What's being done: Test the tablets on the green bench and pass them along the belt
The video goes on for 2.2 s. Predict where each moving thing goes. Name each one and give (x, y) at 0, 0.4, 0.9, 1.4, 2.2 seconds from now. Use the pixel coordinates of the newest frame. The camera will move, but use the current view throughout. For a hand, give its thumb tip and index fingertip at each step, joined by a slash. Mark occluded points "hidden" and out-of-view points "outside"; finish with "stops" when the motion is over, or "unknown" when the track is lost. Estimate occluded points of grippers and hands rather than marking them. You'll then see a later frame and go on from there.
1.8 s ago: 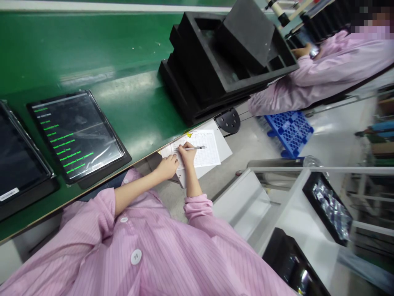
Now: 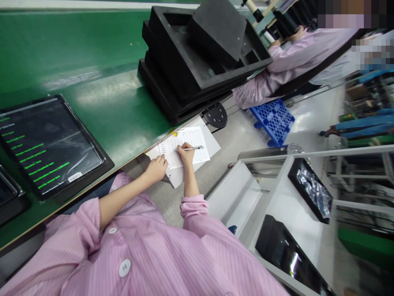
slim ballpoint pen: (191, 148) (192, 148) (203, 155) (181, 137) (182, 138)
right hand: (178, 146)/(183, 152) (182, 144)/(187, 151) (202, 144)/(197, 151) (168, 137)/(173, 141) (170, 135)/(174, 139)

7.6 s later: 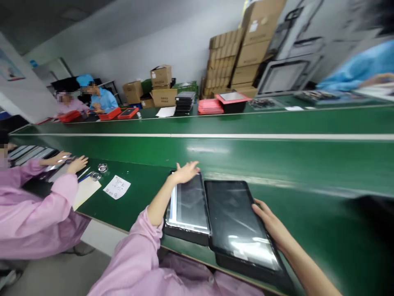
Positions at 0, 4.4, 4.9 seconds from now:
left hand: (200, 166)/(199, 163) (180, 156)/(180, 154) (178, 158)/(178, 154)

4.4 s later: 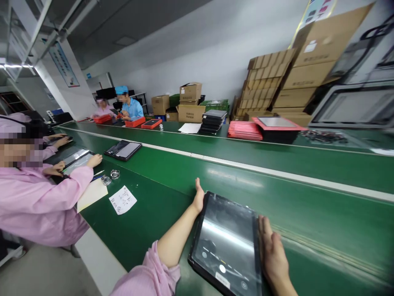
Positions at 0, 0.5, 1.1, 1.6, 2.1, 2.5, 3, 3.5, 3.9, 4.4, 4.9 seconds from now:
black tablet on foam pad: (227, 243) (234, 242) (254, 245) (266, 212) (320, 245) (299, 219) (321, 237) (281, 200) stops
black tablet with lit screen: (128, 150) (128, 150) (128, 150) (128, 150) (128, 150) (128, 150) (128, 150) (128, 150) (128, 150) (150, 156) (199, 192)
left hand: (198, 182)/(199, 179) (195, 185)/(196, 179) (215, 201)/(208, 207) (224, 205)/(210, 187) (215, 230)/(250, 235) (227, 214)/(220, 194) (243, 213)/(232, 196) (163, 176)/(162, 175) (149, 166)/(147, 163) (156, 168)/(160, 167) (226, 228)/(233, 221)

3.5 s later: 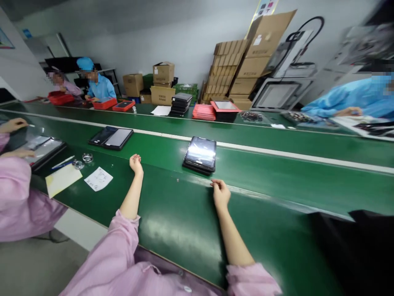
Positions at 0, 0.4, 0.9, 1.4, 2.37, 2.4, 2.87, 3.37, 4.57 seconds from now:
black tablet with lit screen: (118, 137) (118, 137) (122, 135) (163, 158) (182, 194) (182, 194) (184, 199) stops
left hand: (137, 154)/(137, 153) (123, 147)/(121, 145) (130, 148)/(134, 147) (184, 182)/(188, 177) (209, 238)/(217, 243) (208, 230)/(216, 234) (173, 173)/(174, 162) (172, 164)/(175, 162) (170, 164)/(171, 165)
right hand: (214, 183)/(212, 181) (214, 182)/(212, 181) (214, 182)/(212, 181) (213, 181)/(212, 181) (213, 182)/(211, 181) (213, 181)/(211, 181) (213, 182)/(209, 180) (204, 183)/(198, 182) (183, 196)/(180, 197)

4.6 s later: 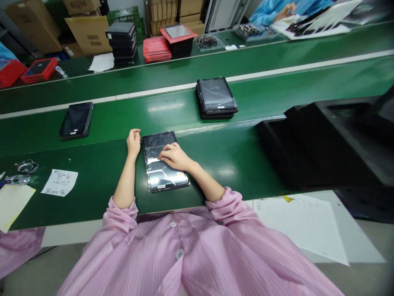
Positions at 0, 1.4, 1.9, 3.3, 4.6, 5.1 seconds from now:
black tablet with dark screen: (77, 120) (77, 120) (77, 120) (77, 120) (115, 134) (113, 162)
left hand: (138, 131)/(140, 132) (140, 133)/(147, 135) (141, 133)/(147, 137) (114, 129)/(120, 122) (109, 149)/(109, 147) (110, 189)/(109, 189)
right hand: (161, 158)/(158, 161) (174, 134)/(167, 136) (183, 127)/(172, 130) (191, 130)/(188, 127) (187, 138)/(179, 136) (183, 148)/(173, 143)

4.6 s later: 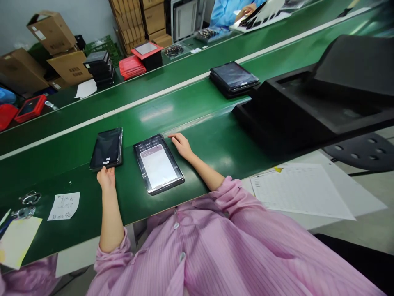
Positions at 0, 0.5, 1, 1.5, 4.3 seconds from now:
black tablet with dark screen: (107, 148) (109, 175) (110, 179) (110, 179) hidden
left hand: (105, 164)/(105, 162) (112, 202)/(111, 202) (102, 209)/(112, 214) (129, 144)/(131, 142) unknown
right hand: (172, 137)/(166, 138) (170, 146)/(162, 145) (165, 153)/(162, 159) (171, 141)/(167, 145) (174, 142)/(173, 139)

